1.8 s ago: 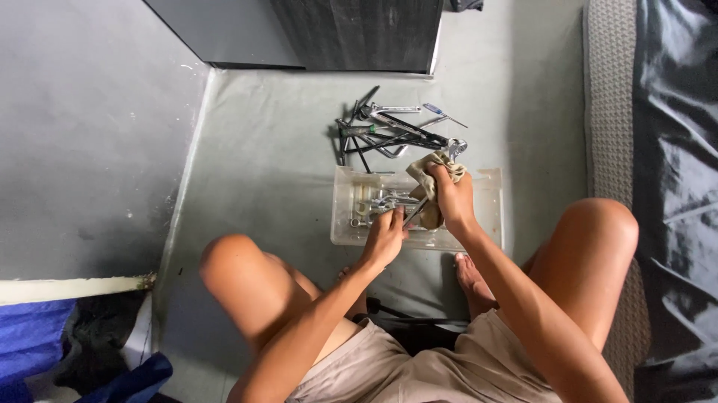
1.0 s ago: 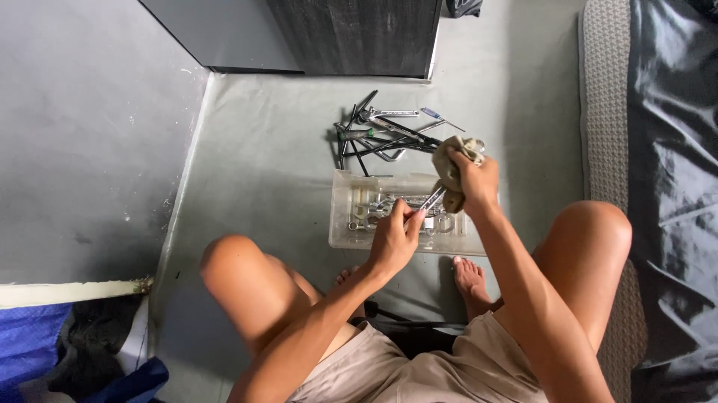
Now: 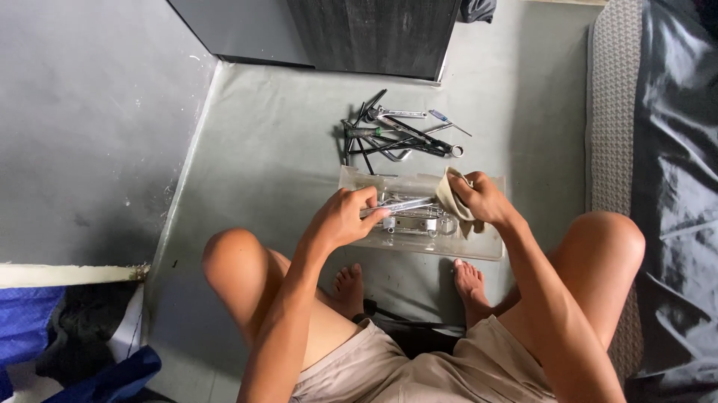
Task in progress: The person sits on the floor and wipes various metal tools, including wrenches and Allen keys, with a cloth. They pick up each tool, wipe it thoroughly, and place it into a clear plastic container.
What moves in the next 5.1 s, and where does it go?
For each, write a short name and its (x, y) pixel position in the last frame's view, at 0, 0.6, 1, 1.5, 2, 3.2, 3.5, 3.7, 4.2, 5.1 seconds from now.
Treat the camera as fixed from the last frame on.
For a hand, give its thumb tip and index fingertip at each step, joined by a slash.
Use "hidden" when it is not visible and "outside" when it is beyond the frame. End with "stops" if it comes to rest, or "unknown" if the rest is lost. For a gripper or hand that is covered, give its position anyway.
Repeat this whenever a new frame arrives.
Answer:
long silver offset ring wrench: (393, 208) (430, 206) (433, 208) (375, 222) (431, 213) (391, 193) (389, 198) (390, 201) (378, 176) (393, 231)
beige wiping cloth: (457, 199) (499, 197) (488, 161) (443, 206) (485, 178) (463, 195) (461, 187) (456, 195) (456, 200) (427, 205)
left hand: (383, 217)/(366, 213) (415, 215)/(401, 236) (426, 208)/(418, 239) (372, 217)/(352, 246) (424, 220)/(415, 248) (384, 196)/(376, 213) (383, 197)/(368, 227) (382, 201)/(366, 232) (375, 171)/(363, 173) (411, 181)/(407, 208)
right hand: (447, 180)/(462, 210) (486, 166)/(474, 178) (491, 147)/(482, 153) (431, 212)/(432, 213) (480, 171)/(477, 180) (460, 188)/(452, 180) (455, 209)/(458, 187) (447, 206)/(455, 197) (446, 187)/(441, 185) (433, 206)/(428, 184)

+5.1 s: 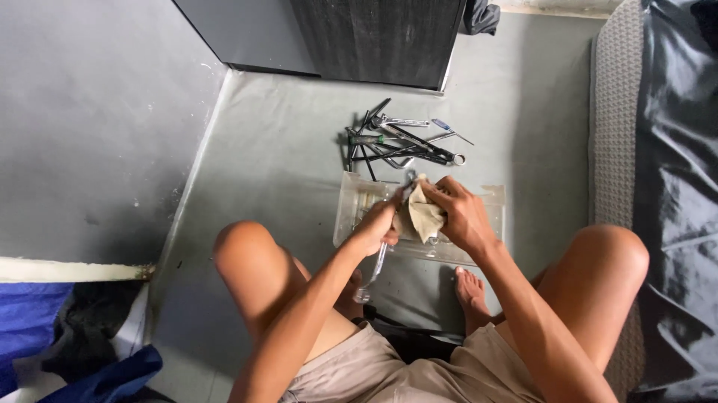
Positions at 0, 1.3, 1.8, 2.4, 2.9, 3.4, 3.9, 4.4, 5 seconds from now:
long silver offset ring wrench: (387, 236) (387, 201) (404, 195) (404, 204) (404, 202) (431, 196) (412, 202) (431, 189) (418, 192)
beige wiping cloth: (421, 212) (353, 168) (344, 152) (356, 163) (349, 165) (366, 192) (354, 180) (371, 160) (364, 155)
left hand: (405, 188)/(401, 214) (296, 150)/(326, 155) (318, 150)/(318, 138) (352, 147)/(353, 131) (349, 155)/(345, 151) (364, 174)/(363, 177) (355, 167)/(355, 165) (352, 160)/(353, 165) (337, 141)/(335, 156)
right hand: (427, 212)/(422, 191) (393, 216)/(386, 216) (414, 202)/(416, 224) (415, 208)/(425, 234) (418, 206)/(418, 231) (451, 201)/(450, 204) (412, 215)/(423, 223) (431, 201)/(448, 213) (420, 208)/(432, 218)

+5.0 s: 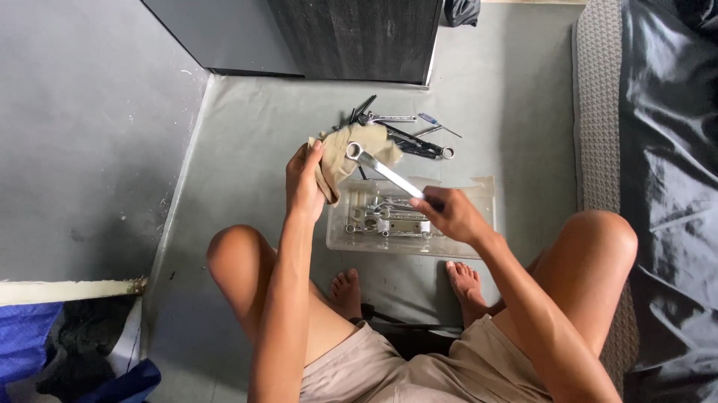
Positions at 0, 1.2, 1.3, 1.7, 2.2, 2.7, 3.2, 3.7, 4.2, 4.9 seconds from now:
long silver offset ring wrench: (408, 188) (401, 213) (397, 212) (406, 200) (407, 208) (405, 205) (436, 184) (456, 194) (411, 208) (412, 204)
beige wiping cloth: (351, 154) (340, 156) (347, 165) (347, 184) (360, 178) (366, 173) (377, 191) (378, 225) (370, 184) (368, 200)
left hand: (323, 141)/(322, 157) (352, 161)/(321, 143) (355, 156)/(337, 137) (360, 155)/(352, 155) (361, 164)/(361, 160) (351, 154)/(363, 160) (369, 165)/(378, 179) (391, 196)/(390, 210) (363, 164)/(367, 158) (361, 161)/(372, 163)
right hand: (411, 205)/(424, 214) (401, 213)/(414, 240) (394, 215)/(411, 244) (408, 210)/(424, 229) (406, 210)/(424, 239) (407, 213)/(420, 235) (445, 196)/(458, 193) (461, 201)/(477, 187) (409, 221)/(417, 240) (414, 211)/(424, 231)

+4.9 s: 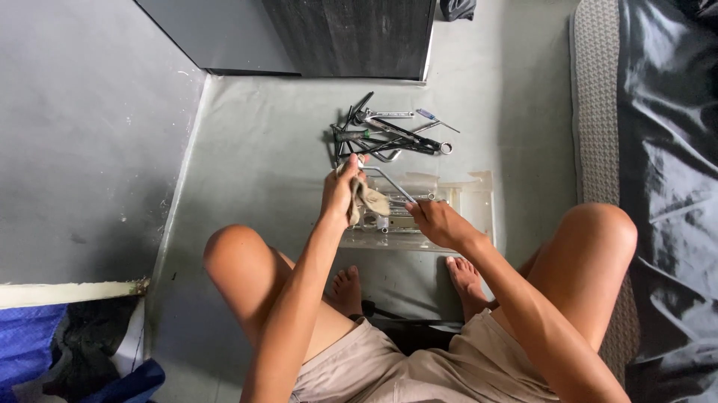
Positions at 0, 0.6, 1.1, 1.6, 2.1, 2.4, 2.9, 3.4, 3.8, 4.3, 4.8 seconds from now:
long silver offset ring wrench: (408, 198) (393, 192) (386, 204) (385, 211) (396, 246) (399, 245) (394, 221) (389, 206) (375, 199) (373, 198) (373, 207)
beige wiping cloth: (363, 195) (375, 185) (384, 197) (385, 188) (395, 227) (392, 241) (380, 206) (385, 199) (392, 200) (398, 197) (405, 198)
left hand: (355, 156)/(367, 158) (373, 149)/(352, 141) (371, 159)/(387, 165) (366, 152)/(364, 149) (401, 182)/(410, 193) (406, 194)/(411, 193) (369, 155)/(374, 170) (335, 140)/(345, 155) (307, 137)/(316, 151) (304, 134)/(309, 150) (381, 191)/(361, 206)
right hand: (410, 205)/(421, 225) (399, 199)/(395, 232) (404, 176)/(389, 187) (400, 193)/(386, 183) (380, 211)/(382, 222) (368, 228)/(378, 244) (367, 213)/(374, 218) (377, 211)/(393, 211) (392, 208)/(406, 211) (394, 212)/(408, 216) (392, 220)/(404, 208)

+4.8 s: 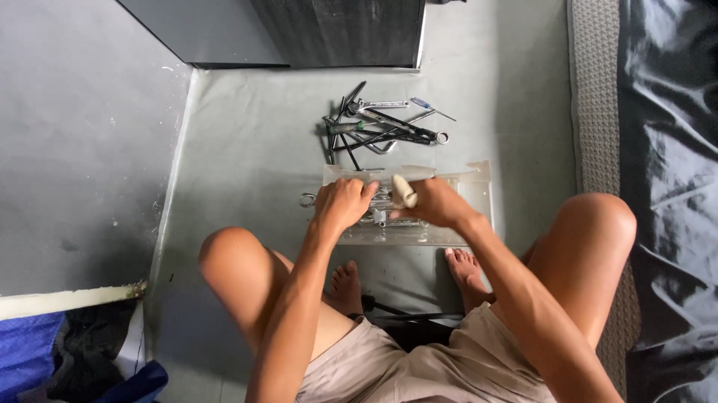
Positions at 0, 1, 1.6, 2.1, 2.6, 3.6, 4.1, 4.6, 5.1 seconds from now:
long silver offset ring wrench: (371, 204) (398, 188) (400, 199) (405, 211) (393, 195) (407, 209) (378, 209) (419, 198) (404, 190)
beige wiping cloth: (404, 194) (452, 152) (425, 170) (456, 153) (440, 157) (448, 158) (431, 183) (468, 156) (462, 133)
left hand: (379, 187)/(359, 203) (396, 198)/(385, 219) (405, 181)/(392, 214) (410, 198)/(395, 228) (395, 176)/(389, 210) (414, 192)/(396, 222) (374, 206)/(349, 228) (416, 204)/(415, 228) (400, 194)/(400, 215)
right hand: (391, 217)/(404, 204) (446, 143)/(432, 143) (431, 152)/(414, 148) (491, 129)/(454, 134) (460, 132)/(436, 146) (466, 139)/(440, 141) (416, 187)/(426, 195) (471, 133)/(464, 154) (488, 118)/(454, 113)

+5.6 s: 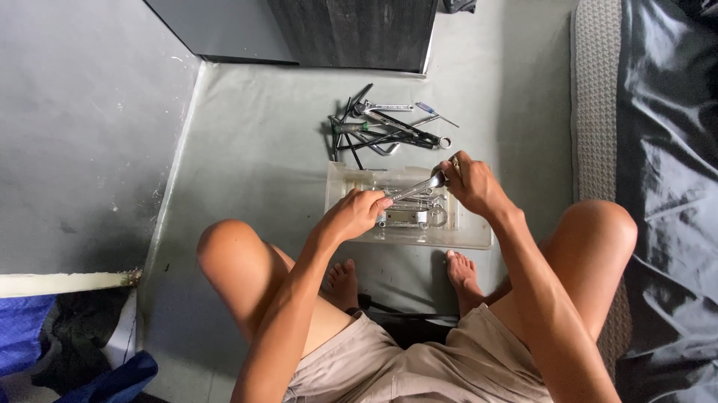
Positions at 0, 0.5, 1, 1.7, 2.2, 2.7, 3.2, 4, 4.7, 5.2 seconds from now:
long silver offset ring wrench: (394, 199) (408, 194) (427, 200) (399, 172) (422, 197) (415, 176) (422, 198) (427, 197) (427, 196) (438, 196)
beige wiping cloth: (451, 171) (457, 164) (465, 149) (472, 149) (437, 147) (414, 171) (443, 158) (452, 152) stops
left hand: (385, 200)/(377, 216) (402, 203)/(396, 210) (421, 208)/(423, 227) (388, 180)/(395, 198) (421, 201)/(429, 231) (418, 177)/(419, 213) (424, 195)/(423, 227) (428, 195)/(426, 226) (438, 210)/(431, 222) (441, 220)/(440, 225)
right hand: (442, 166)/(451, 172) (467, 148)/(453, 157) (474, 140)/(465, 152) (500, 125)/(470, 138) (456, 153)/(438, 143) (417, 168)/(406, 190) (435, 149)/(430, 147) (447, 139)/(446, 145) (457, 139)/(454, 153) (480, 139)/(466, 159)

